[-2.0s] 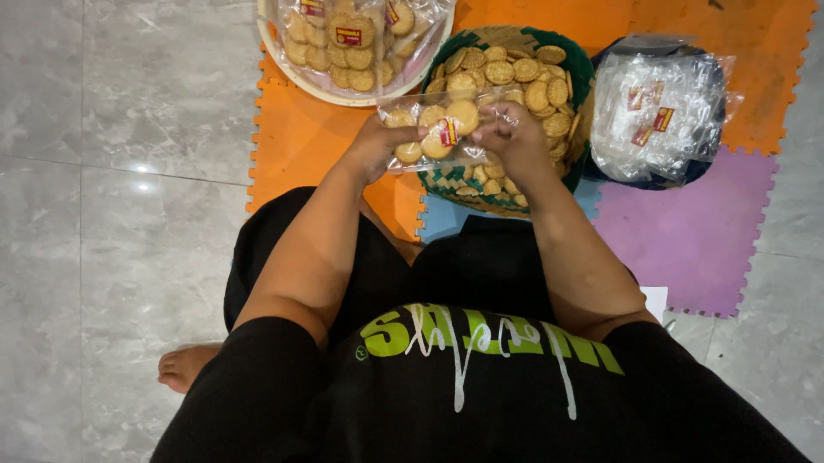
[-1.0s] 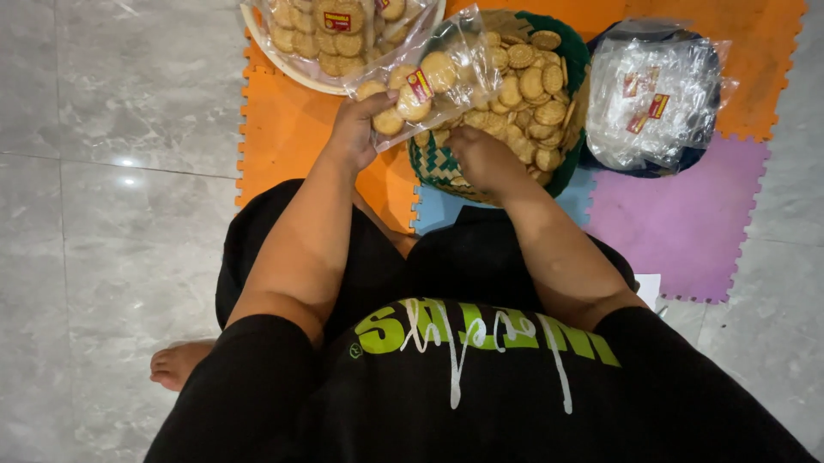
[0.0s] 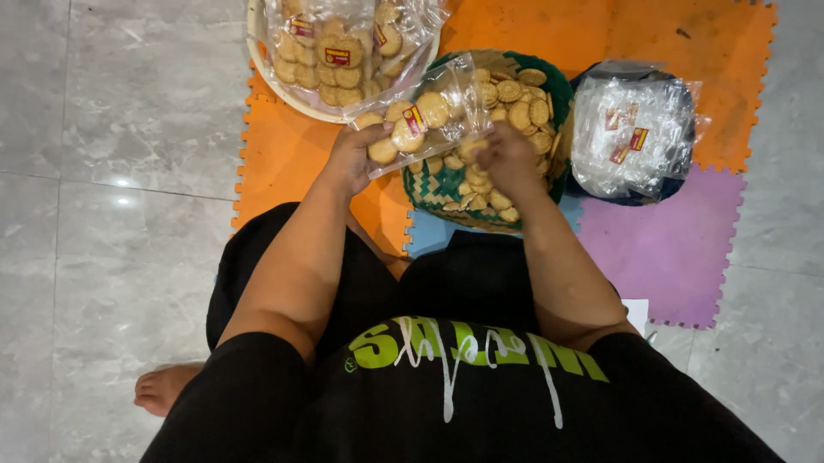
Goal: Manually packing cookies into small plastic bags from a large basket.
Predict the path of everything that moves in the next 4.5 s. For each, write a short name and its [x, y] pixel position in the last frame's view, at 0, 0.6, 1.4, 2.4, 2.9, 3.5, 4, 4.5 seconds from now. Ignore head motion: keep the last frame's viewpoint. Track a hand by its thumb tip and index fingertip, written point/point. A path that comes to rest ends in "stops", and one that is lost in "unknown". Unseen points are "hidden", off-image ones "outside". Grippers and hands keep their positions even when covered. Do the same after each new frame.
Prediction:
clear labeled bag of cookies: [420, 116] [425, 130] [431, 138] [433, 144] [434, 140] [437, 145] [451, 148] [451, 159]
round golden cookie: hidden [511, 114] [516, 118] [478, 156] [474, 150] [461, 158] [475, 146] [465, 164]
left hand: [391, 124]/[385, 119] [398, 139]/[390, 127] [407, 150]/[403, 128] [410, 149]/[406, 125] [413, 147]/[408, 123] [419, 153]/[413, 128] [405, 133]/[421, 151] [418, 164]/[429, 140]
right hand: [473, 159]/[482, 143] [514, 111]/[533, 102] [521, 112]/[530, 99] [475, 146]/[485, 136] [477, 148]/[483, 129] [474, 156]/[475, 157] [486, 145]/[499, 129] [479, 157]/[482, 143]

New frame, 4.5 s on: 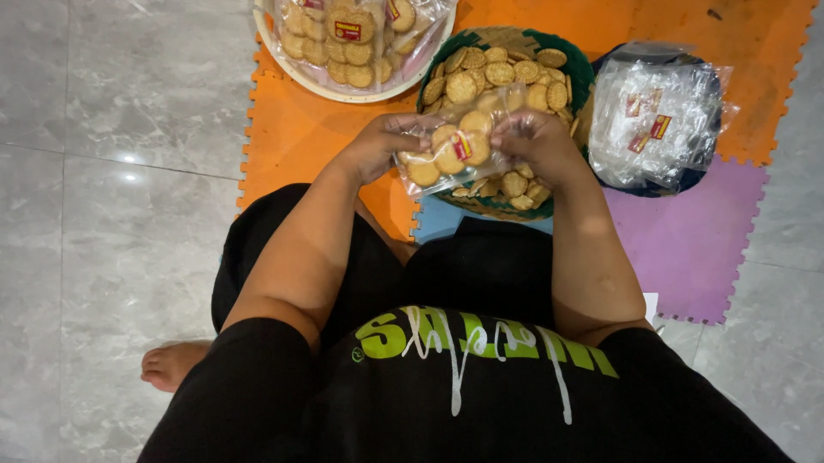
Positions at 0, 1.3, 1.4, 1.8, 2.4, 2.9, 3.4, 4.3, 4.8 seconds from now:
clear labeled bag of cookies: [461, 143] [447, 180] [446, 179] [452, 170] [461, 175] [464, 176] [457, 174] stops
left hand: [426, 148]/[438, 122] [450, 128]/[450, 127] [452, 129]/[450, 131] [442, 120]/[443, 125] [451, 139]/[451, 137] [451, 138]/[453, 138] [447, 134]/[445, 135] stops
right hand: [490, 142]/[494, 127] [456, 143]/[463, 132] [458, 142]/[463, 133] [477, 131]/[483, 132] [467, 132]/[470, 136] [466, 131]/[473, 136] [483, 130]/[488, 131] [475, 129]/[482, 136] [482, 131]/[488, 133]

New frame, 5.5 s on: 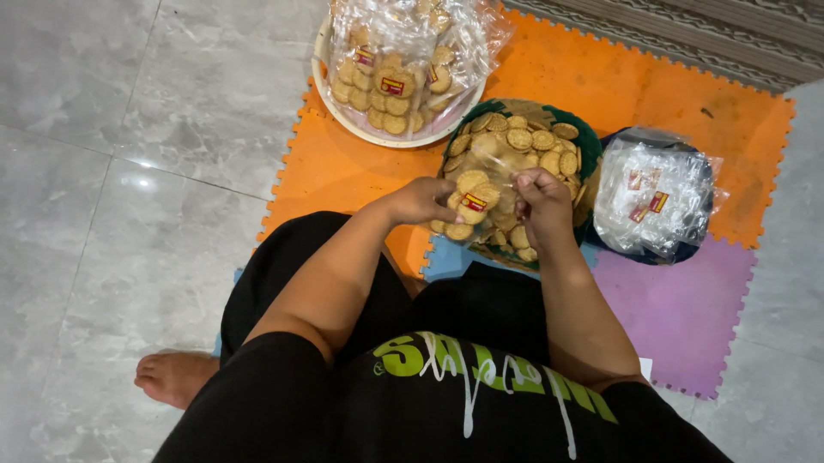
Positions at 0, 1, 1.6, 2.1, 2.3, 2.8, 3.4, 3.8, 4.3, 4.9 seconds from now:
clear labeled bag of cookies: [475, 197] [433, 73] [445, 98] [425, 109] stops
clear plastic bag with red label: [657, 201] [657, 201] [657, 201] [657, 201] [653, 187] [507, 153] [447, 206] [455, 224] [459, 234] [447, 207]
left hand: [459, 225]/[454, 208] [406, 101]/[401, 63] [402, 120]/[372, 143] [391, 148]/[381, 131] [416, 181]/[419, 160] [433, 147]/[489, 163] [435, 167]/[473, 153] [465, 204]/[488, 197] [477, 232]/[488, 193] [426, 156]/[458, 157]
right hand: [519, 175]/[517, 178] [664, 165]/[665, 156] [628, 202]/[680, 192] [603, 209]/[643, 189] [636, 190]/[647, 180] [510, 182]/[487, 149] [482, 201]/[502, 155] [478, 211]/[490, 200] [487, 232]/[497, 229] [524, 193]/[528, 192]

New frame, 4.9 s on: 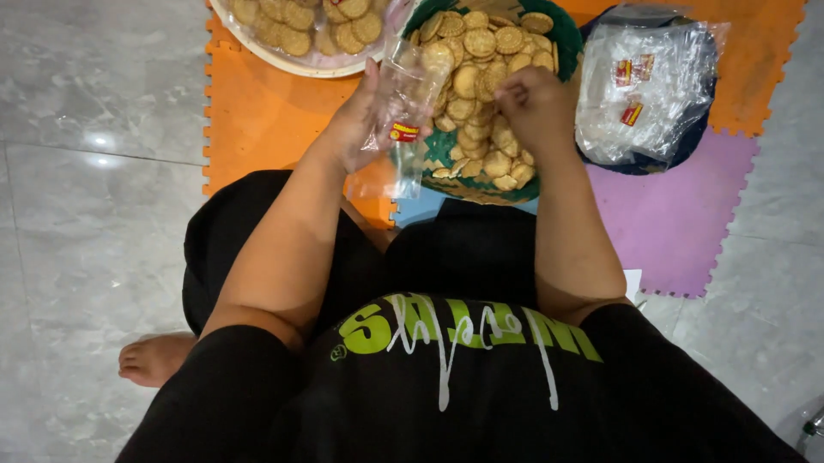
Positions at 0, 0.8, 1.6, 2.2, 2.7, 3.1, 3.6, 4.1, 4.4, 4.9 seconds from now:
clear plastic bag with red label: [404, 126] [408, 143] [415, 147] [422, 169] [410, 148] [408, 147] [417, 156] [419, 172] [442, 108] [438, 89]
round golden cookie: hidden [499, 82] [471, 111] [448, 136] [413, 136] [413, 135] [420, 146] [424, 159] [432, 119] [428, 84]
round golden cookie: hidden hidden hidden hidden hidden [492, 89] [491, 77] [451, 141] [493, 76] [468, 94]
left hand: [364, 61]/[413, 58] [391, 84]/[437, 84] [401, 84]/[446, 98] [423, 102]/[456, 138] [393, 77]/[448, 99] [388, 77]/[442, 98] [409, 90]/[453, 104] [428, 107]/[459, 130] [337, 48]/[431, 65] [431, 110]/[415, 72]
right hand: [500, 94]/[504, 91] [507, 104]/[502, 73] [511, 78]/[509, 68] [469, 124]/[462, 118] [505, 82]/[510, 87] [489, 108]/[495, 78] [507, 74]/[498, 61] [467, 161]/[447, 116] [483, 87]/[503, 46] [474, 94]/[489, 79]

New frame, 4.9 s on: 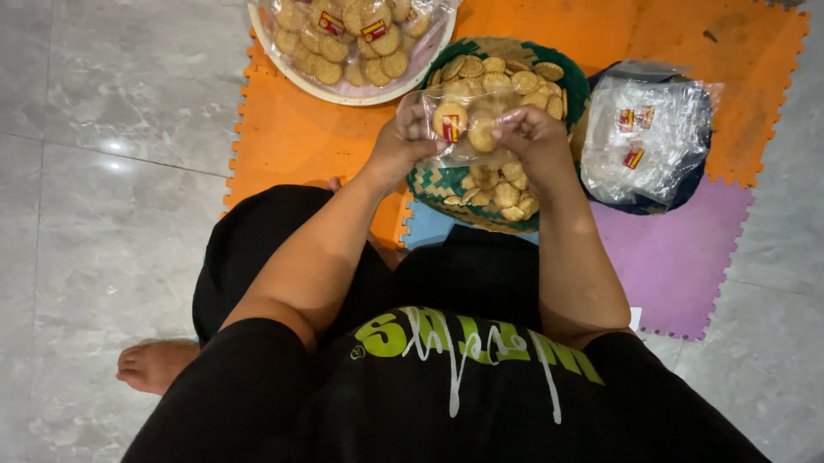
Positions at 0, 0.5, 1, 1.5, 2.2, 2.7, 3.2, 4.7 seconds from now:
clear plastic bag with red label: [457, 126] [461, 125] [463, 130] [440, 192] [473, 162] [475, 123] [463, 100] [447, 125]
round golden cookie: [448, 121] [454, 116] [455, 121] [429, 186] [429, 191] [421, 120] [406, 100] [396, 119]
round golden cookie: [484, 132] [473, 137] [461, 144] [448, 197] [448, 200] [432, 142] [420, 123] [406, 143]
left hand: [450, 144]/[437, 109] [438, 132]/[436, 119] [440, 135]/[438, 120] [457, 175]/[464, 164] [442, 191]/[450, 189] [433, 128]/[433, 117] [415, 104]/[418, 100] [407, 126]/[403, 119]
right hand: [490, 132]/[503, 120] [475, 141]/[479, 118] [482, 150]/[487, 136] [470, 184]/[471, 178] [497, 141]/[502, 140] [519, 120]/[515, 124] [507, 193]/[491, 182] [541, 121]/[556, 112]

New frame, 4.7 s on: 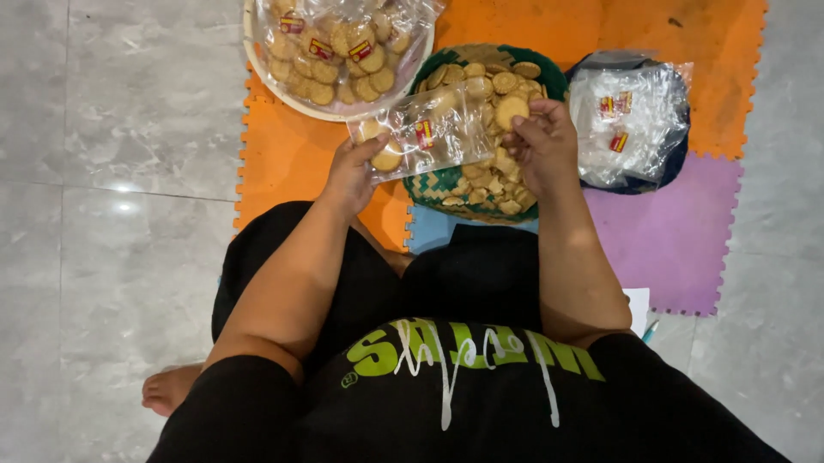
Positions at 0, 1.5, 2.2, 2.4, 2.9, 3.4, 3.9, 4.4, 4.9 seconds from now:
clear plastic bag with red label: [424, 132] [419, 142] [420, 145] [418, 143] [415, 138] [427, 143] [430, 148] stops
round golden cookie: [386, 154] [380, 161] [379, 162] [378, 162] [375, 159] [390, 165] stops
round golden cookie: [511, 113] [494, 132] [494, 138] [496, 135] [463, 139] [437, 150] [419, 151] [411, 143] [407, 142]
left hand: [383, 139]/[381, 131] [381, 140]/[380, 136] [383, 143]/[382, 135] [374, 145]/[381, 138] [373, 141]/[373, 134] [388, 151]/[387, 143] [397, 154]/[394, 145] [388, 140]/[397, 146] [402, 149]/[395, 147]
right hand: [518, 116]/[533, 105] [500, 131]/[503, 112] [497, 136]/[497, 115] [503, 134]/[510, 118] [474, 132]/[478, 119] [459, 158]/[464, 145] [448, 170]/[446, 152] [451, 173]/[441, 145] [455, 173]/[446, 144]

